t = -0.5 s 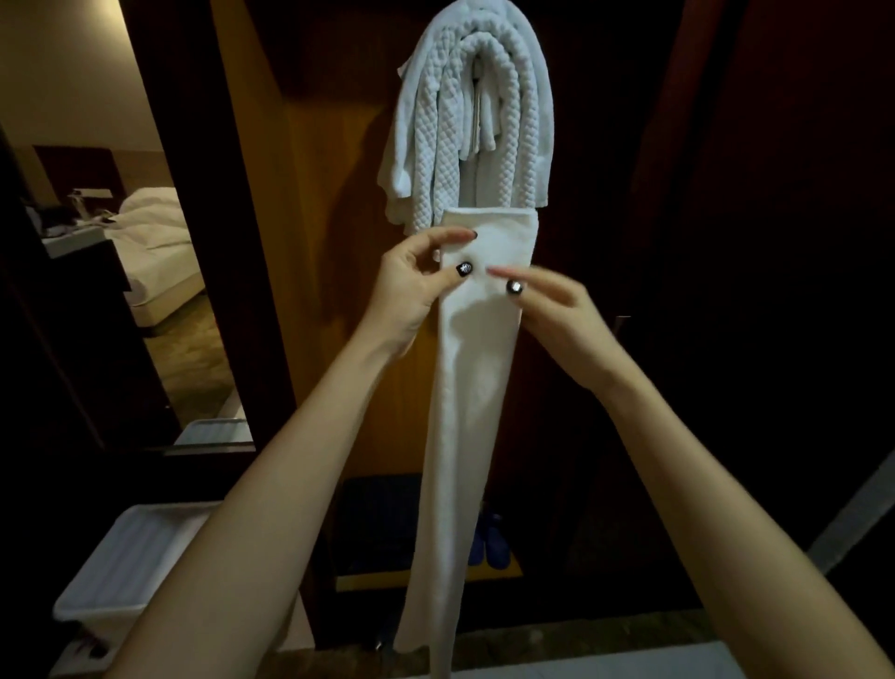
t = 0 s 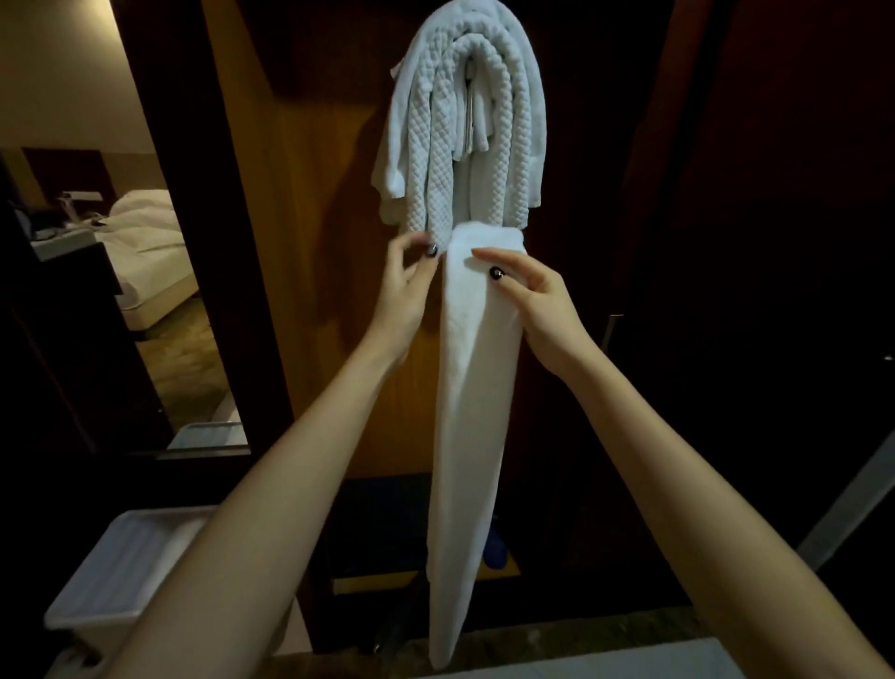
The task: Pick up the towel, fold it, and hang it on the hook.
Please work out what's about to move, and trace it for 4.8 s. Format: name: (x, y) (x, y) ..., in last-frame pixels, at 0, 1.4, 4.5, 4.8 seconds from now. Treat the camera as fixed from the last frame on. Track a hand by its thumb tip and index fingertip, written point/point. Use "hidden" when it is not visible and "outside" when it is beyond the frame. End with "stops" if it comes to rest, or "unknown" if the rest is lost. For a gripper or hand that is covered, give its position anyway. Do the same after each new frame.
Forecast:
smooth white folded towel: (471, 413) (512, 374) outside outside
left hand: (437, 256)/(434, 237) (496, 413)/(475, 431) unknown
right hand: (494, 282)/(474, 253) (569, 241)/(560, 206) (541, 113)/(538, 117) (544, 135)/(537, 136)

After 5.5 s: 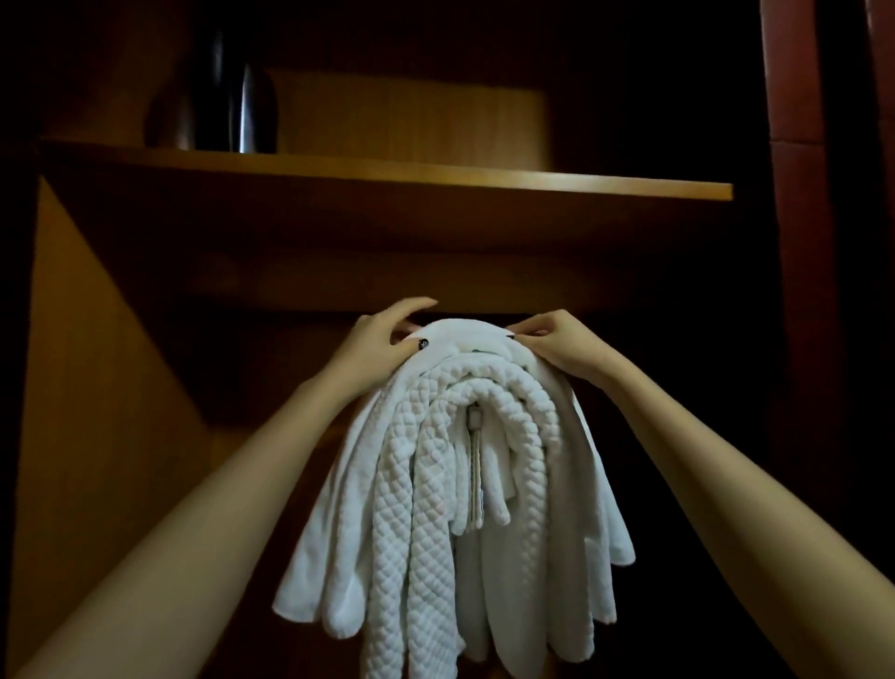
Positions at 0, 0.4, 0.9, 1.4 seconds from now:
smooth white folded towel: (464, 330) (484, 318) (473, 326) (475, 329)
left hand: (423, 336)/(434, 305) (431, 319)/(444, 315) (375, 407)/(385, 394) (392, 436)/(384, 405)
right hand: (505, 334)/(497, 339) (530, 329)/(532, 334) (573, 418)/(552, 406) (569, 409)/(548, 402)

